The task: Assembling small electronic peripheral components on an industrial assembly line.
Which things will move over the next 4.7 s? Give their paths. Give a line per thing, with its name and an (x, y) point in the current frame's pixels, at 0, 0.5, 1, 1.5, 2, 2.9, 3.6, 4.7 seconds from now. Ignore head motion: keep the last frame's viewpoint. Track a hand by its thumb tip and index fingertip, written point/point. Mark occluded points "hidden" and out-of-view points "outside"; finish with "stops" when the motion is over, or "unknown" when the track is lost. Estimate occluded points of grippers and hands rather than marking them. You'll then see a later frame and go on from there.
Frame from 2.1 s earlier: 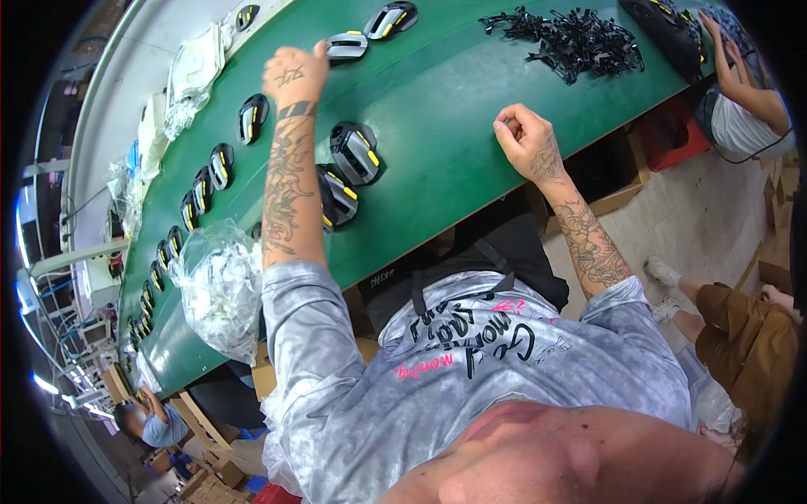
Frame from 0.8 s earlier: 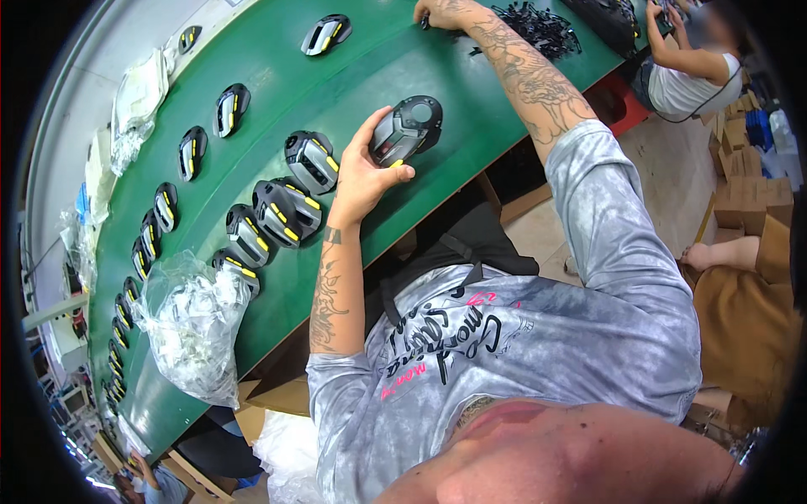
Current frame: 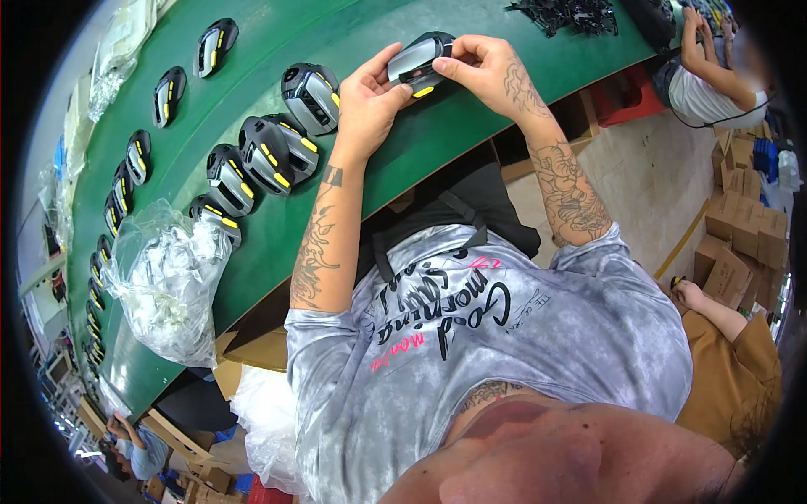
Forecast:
black and grey mouse shell: (421, 63) (431, 61) (430, 65) (420, 64) (424, 65) (318, 33) (210, 53) (210, 53)
black and grey mouse shell: outside outside outside outside outside outside outside (424, 62)
small black plastic insert: (438, 53) (467, 58) (455, 59) (439, 55) (444, 57) hidden hidden hidden
left hand: (410, 83)/(400, 47) (418, 89)/(407, 40) (422, 82)/(413, 46) (405, 76)/(397, 49) (404, 77)/(401, 52) (336, 48)/(281, 37) (385, 7)/outside (410, 88)/(397, 50)
right hand: (436, 63)/(452, 66) (456, 75)/(465, 72) (441, 75)/(460, 71) (428, 72)/(454, 50) (421, 70)/(442, 27) (514, 52)/(516, 55) (492, 59)/(497, 62) (462, 64)/(454, 57)

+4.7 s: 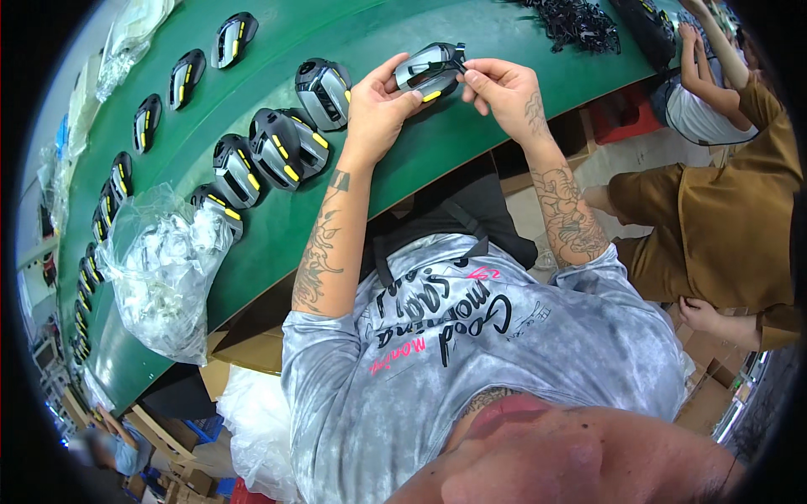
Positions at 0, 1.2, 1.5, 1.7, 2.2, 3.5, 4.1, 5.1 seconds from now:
black and grey mouse shell: (429, 72) (430, 72) (434, 69) (433, 69) (437, 72) outside (266, 11) (266, 11)
black and grey mouse shell: (323, 93) (323, 93) (323, 93) (323, 93) (323, 93) (323, 93) (405, 69) (424, 56)
left hand: (418, 93)/(406, 57) (410, 75)/(406, 56) (417, 80)/(408, 52) (421, 83)/(411, 55) (417, 86)/(410, 57) (309, 13)/(271, 25) (414, 101)/(374, 63) (414, 76)/(405, 42)
right hand: (467, 73)/(459, 66) (448, 75)/(461, 45) (442, 84)/(460, 70) (440, 81)/(461, 69) (424, 84)/(458, 39) (483, 52)/(485, 52) (519, 35)/(520, 26) (432, 62)/(442, 67)

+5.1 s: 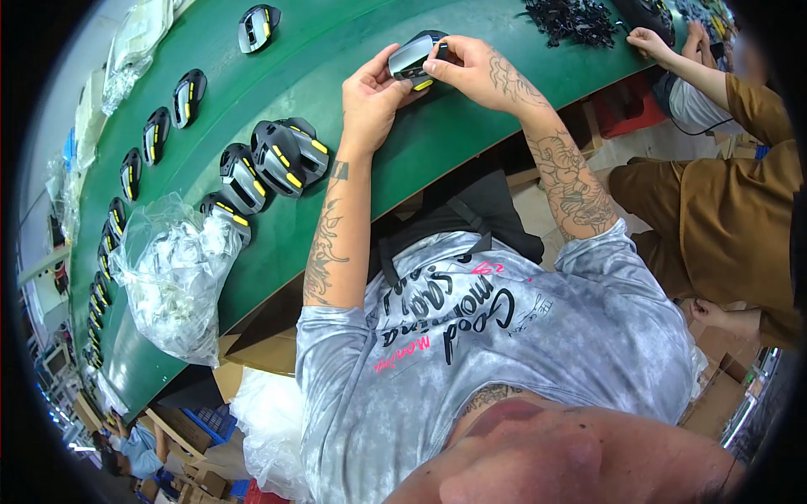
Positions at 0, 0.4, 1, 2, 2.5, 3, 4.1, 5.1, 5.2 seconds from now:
black and grey mouse shell: (417, 59) (427, 95) (259, 17) (257, 6) stops
black and grey mouse shell: (279, 157) (279, 157) (279, 157) (419, 76) (425, 69) (428, 69) (423, 72) (467, 78) (455, 62)
small black plastic insert: (440, 52) (501, 40) (499, 38) (487, 80) (441, 65) (449, 61) (441, 61) hidden hidden
left hand: (409, 79)/(398, 47) (420, 99)/(410, 68) (290, 23)/(260, 22) (410, 93)/(387, 54) (413, 88)/(404, 59) (413, 78)/(406, 58) (407, 83)/(402, 59) (446, 112)/(442, 62) (437, 84)/(422, 45)
right hand: (425, 64)/(435, 69) (506, 40)/(509, 42) (503, 40)/(506, 44) (501, 77)/(496, 89) (439, 66)/(448, 70) (425, 76)/(449, 40) (422, 80)/(432, 42) (473, 50)/(477, 40) (496, 41)/(499, 40)

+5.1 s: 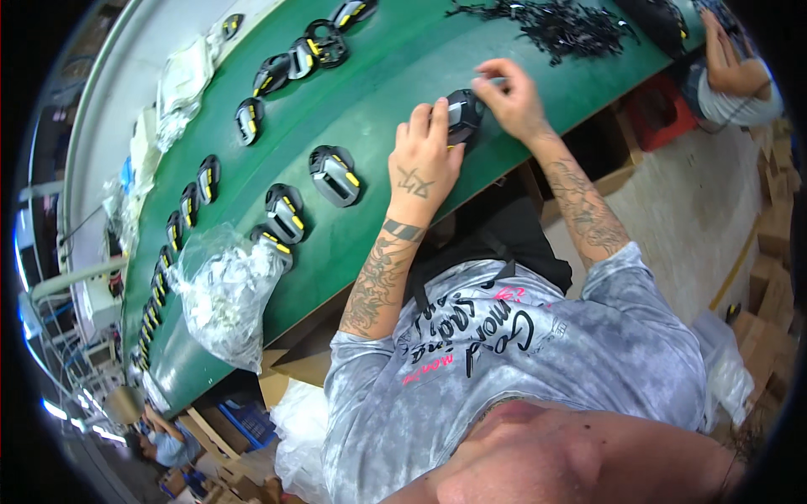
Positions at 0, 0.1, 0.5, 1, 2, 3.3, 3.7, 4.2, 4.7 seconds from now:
black and grey mouse shell: (271, 73) (271, 73) (271, 73) (271, 73) (271, 73) (235, 117) (229, 126) (214, 150) (214, 150)
black and grey mouse shell: (459, 116) (449, 101) (369, 19) stops
black and grey mouse shell: (301, 57) (301, 57) (294, 60) (289, 62) (416, 120) (416, 120) (416, 120) (429, 114) (433, 104)
black hollow mouse shell: (325, 43) (325, 43) (325, 43) (325, 43) (337, 96) (281, 90) stops
left hand: (456, 147)/(441, 101) (446, 121)/(426, 86) (305, 57)/(285, 39) (293, 64)/(273, 56) (407, 108)/(369, 93) (252, 108)/(222, 117) (259, 62)/(237, 66) (437, 128)/(400, 105) (422, 117)/(408, 89)
right hand: (473, 83)/(478, 72) (496, 69)/(500, 67) (491, 77)/(497, 79) (485, 78)/(491, 79) (487, 84)/(494, 83) (484, 85)/(492, 87) (482, 61)/(486, 56) (440, 11)/(462, 2) (496, 43)/(482, 42)

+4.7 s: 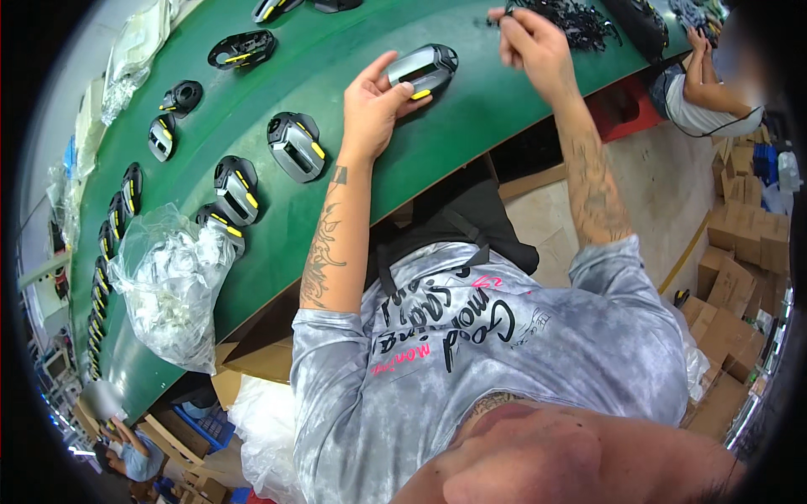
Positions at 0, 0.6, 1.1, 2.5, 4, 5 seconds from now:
black and grey mouse shell: (422, 72) (432, 70) (432, 81) outside stops
black and grey mouse shell: (274, 8) (274, 8) (274, 8) (252, 15) (426, 69) (424, 79)
small black plastic insert: (501, 16) (442, 64) (447, 70) hidden hidden hidden
small black plastic insert: hidden hidden hidden hidden (535, 11) (444, 69)
left hand: (409, 85)/(395, 54) (416, 81)/(411, 56) (408, 84)/(409, 62) (249, 32)/(233, 18) (409, 86)/(405, 54) (404, 83)/(403, 62)
right hand: (504, 22)/(487, 18) (443, 66)/(453, 71) (427, 80)/(454, 47) (458, 57)/(459, 61) (532, 3)/outside (417, 81)/(443, 49)

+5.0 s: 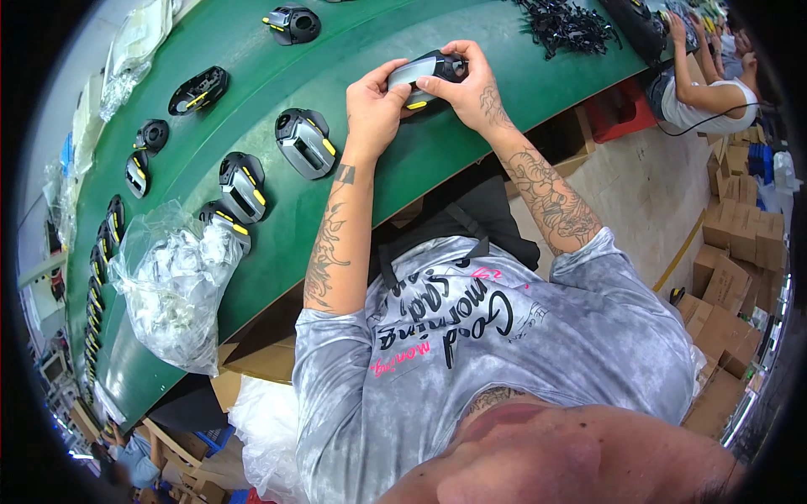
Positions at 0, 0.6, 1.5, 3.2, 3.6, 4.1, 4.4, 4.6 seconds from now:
black and grey mouse shell: (426, 79) (438, 87) (218, 91) stops
black and grey mouse shell: outside outside outside outside outside outside outside (327, 17)
left hand: (408, 84)/(406, 63) (432, 111)/(418, 66) outside outside (351, 175)/(352, 169) outside outside (357, 21)/outside
right hand: (421, 82)/(445, 50) (442, 65)/(436, 59) (449, 67)/(446, 65) (521, 16)/(524, 1) (437, 34)/(444, 7) (408, 16)/(410, 11) (420, 15)/(420, 13) (413, 13)/(413, 11)

